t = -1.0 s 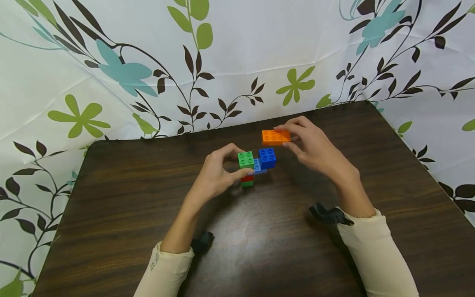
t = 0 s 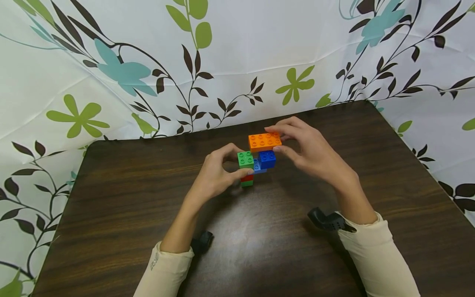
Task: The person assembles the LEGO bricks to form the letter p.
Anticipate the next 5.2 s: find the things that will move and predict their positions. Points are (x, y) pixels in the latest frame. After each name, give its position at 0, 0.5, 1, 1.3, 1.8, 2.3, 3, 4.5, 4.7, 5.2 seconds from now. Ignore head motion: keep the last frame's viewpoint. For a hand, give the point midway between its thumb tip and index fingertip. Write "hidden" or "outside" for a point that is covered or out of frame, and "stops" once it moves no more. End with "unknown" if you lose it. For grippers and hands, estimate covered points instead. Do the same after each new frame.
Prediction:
orange LEGO brick: (265, 142) (257, 148) (254, 152) stops
right hand: (271, 141) (264, 148) (260, 153) (258, 154) (256, 157) (254, 158) (257, 157) (260, 158) stops

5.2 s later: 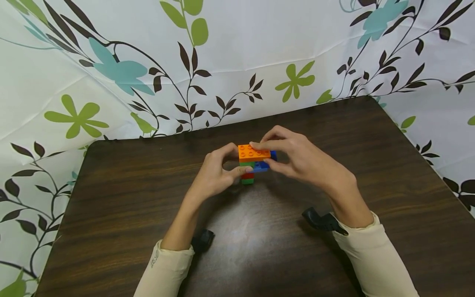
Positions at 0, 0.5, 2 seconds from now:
orange LEGO brick: (255, 153) (254, 152) (244, 131)
green, red and blue LEGO assembly: (253, 166) (253, 166) (246, 160)
left hand: (248, 164) (247, 165) (234, 152)
right hand: (260, 157) (262, 158) (262, 140)

